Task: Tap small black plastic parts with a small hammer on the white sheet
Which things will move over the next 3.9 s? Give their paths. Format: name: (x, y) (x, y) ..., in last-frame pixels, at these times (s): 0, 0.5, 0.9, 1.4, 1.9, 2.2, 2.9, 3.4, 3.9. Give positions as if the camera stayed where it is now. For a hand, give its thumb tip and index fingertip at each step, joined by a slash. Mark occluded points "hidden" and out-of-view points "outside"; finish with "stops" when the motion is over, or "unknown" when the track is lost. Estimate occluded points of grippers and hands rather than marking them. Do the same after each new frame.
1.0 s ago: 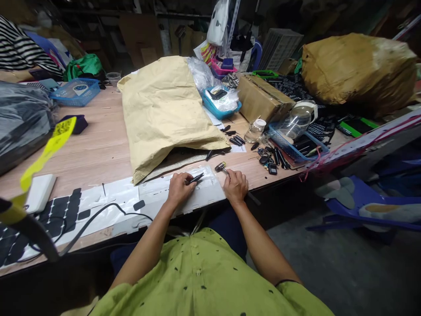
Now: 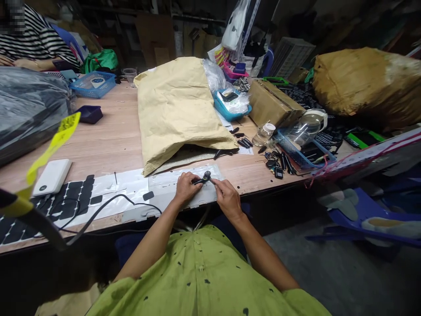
small metal hammer: (211, 179) (214, 175) (233, 170) (232, 169) (230, 170) (229, 171) (230, 171) (214, 180) (209, 181)
small black plastic part: hidden hidden hidden hidden (215, 156) (216, 154) (201, 182) stops
left hand: (199, 184)/(201, 180) (201, 184)/(202, 181) (199, 178)/(202, 181) (194, 212)/(197, 208) (214, 162)/(212, 159) (216, 158)/(215, 157) (200, 185)/(202, 182) stops
right hand: (218, 185)/(210, 179) (221, 181)/(213, 175) (237, 176)/(234, 170) (235, 175)/(232, 169) (233, 176)/(231, 170) (232, 176)/(230, 171) (234, 176)/(230, 170) (221, 186)/(213, 180) (216, 188)/(208, 181)

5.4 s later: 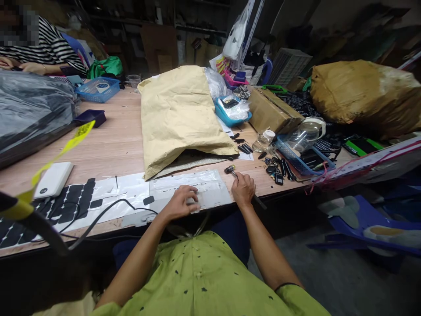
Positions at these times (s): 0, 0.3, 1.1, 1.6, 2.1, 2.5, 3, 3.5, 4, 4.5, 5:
small metal hammer: (234, 174) (232, 173) (232, 173) (232, 174) (216, 185) (213, 184) (225, 175) (232, 174) stops
left hand: (197, 204)/(196, 202) (178, 161)/(176, 161) (195, 186)/(197, 183) (199, 189)/(201, 184) (201, 189)/(203, 185) (201, 189)/(204, 186) (202, 187)/(203, 184) (198, 181)/(198, 189) (190, 224)/(192, 219) (176, 161)/(180, 155) (194, 175)/(196, 169)
right hand: (237, 179)/(234, 173) (236, 180)/(233, 173) (235, 179)/(233, 173) (236, 180)/(233, 173) (223, 192)/(215, 185) (220, 191)/(211, 185) (231, 181)/(224, 175) (236, 180)/(233, 173) stops

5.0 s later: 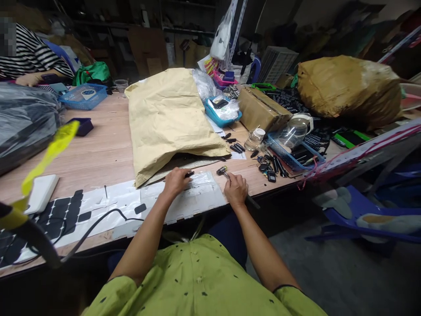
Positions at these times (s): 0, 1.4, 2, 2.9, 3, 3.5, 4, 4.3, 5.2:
small metal hammer: (225, 175) (209, 186) (208, 187) (202, 188) (201, 189) (229, 176) (228, 176) (227, 176) (225, 177)
small black plastic part: (189, 175) (195, 188) (196, 188) (194, 187) (194, 187) (199, 186) (200, 219) hidden hidden
left hand: (189, 178)/(191, 172) (195, 191)/(196, 188) (195, 192)/(197, 188) (196, 192)/(196, 189) (196, 192)/(196, 189) (196, 189)/(197, 189) (194, 220)/(195, 215) (193, 225)/(193, 222) (186, 167)/(185, 166)
right hand: (229, 181)/(226, 175) (216, 193)/(208, 187) (215, 194)/(207, 187) (209, 194)/(201, 188) (209, 195)/(200, 189) (233, 182)/(229, 176) (232, 182)/(228, 176) stops

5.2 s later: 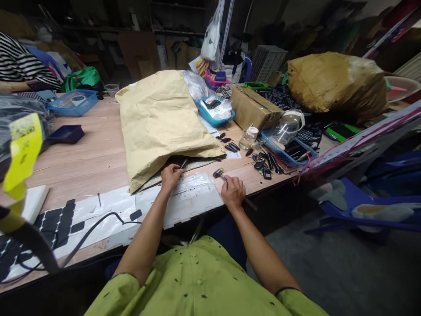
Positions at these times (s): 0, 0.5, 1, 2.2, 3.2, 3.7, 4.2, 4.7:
small metal hammer: (222, 176) (222, 175) (222, 176) (205, 187) (225, 174) stops
small black plastic part: (184, 164) (193, 192) (194, 190) (193, 190) hidden hidden hidden hidden
small black plastic part: hidden hidden hidden hidden hidden hidden (179, 162) (191, 193)
left hand: (182, 169)/(181, 168) (190, 197)/(190, 194) (191, 193)/(193, 190) (194, 192)/(197, 188) (189, 233)/(192, 224) (182, 163)/(179, 162) (181, 165)/(179, 162) (187, 197)/(189, 192)
right hand: (226, 182)/(223, 177) (226, 182)/(223, 176) (226, 182)/(221, 175) (212, 193)/(203, 187) (229, 180)/(225, 174) stops

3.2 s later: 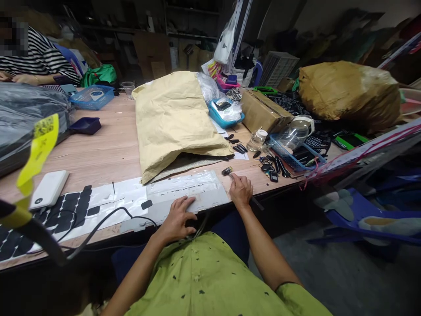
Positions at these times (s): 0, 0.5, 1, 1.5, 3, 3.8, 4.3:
small metal hammer: (230, 175) (229, 176) (228, 176) (228, 175) (205, 189) (230, 174) (230, 174)
small black plastic part: hidden hidden (186, 160) (197, 190) (201, 187) (202, 187) hidden
left hand: (193, 229)/(196, 220) (189, 161)/(187, 160) (188, 163)/(187, 160) (193, 193)/(195, 189) (198, 191)/(200, 190) (196, 187)/(195, 195) (191, 227)/(191, 224)
right hand: (234, 181)/(230, 175) (233, 182)/(229, 176) (231, 183)/(227, 176) (232, 182)/(228, 175) (213, 195)/(203, 189) (233, 180)/(230, 174) (233, 180)/(230, 174)

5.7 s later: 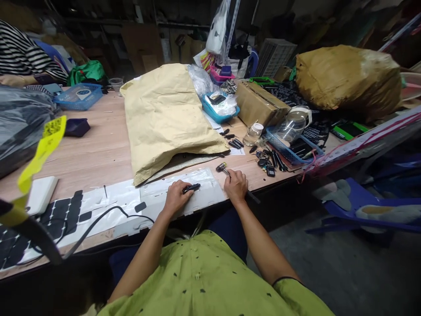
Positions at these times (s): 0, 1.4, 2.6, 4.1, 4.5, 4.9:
small metal hammer: (225, 171) (202, 188) (225, 170) (222, 171) (223, 170) (211, 182)
left hand: (190, 191)/(192, 187) (194, 191)/(196, 188) (192, 213)/(191, 213) (189, 184)/(188, 183) (192, 189)/(193, 186) (192, 190)/(194, 186)
right hand: (228, 177)/(225, 171) (209, 193)/(201, 188) (229, 176)/(225, 170) (227, 176)/(224, 171) (228, 176)/(224, 170) (216, 186)/(209, 182)

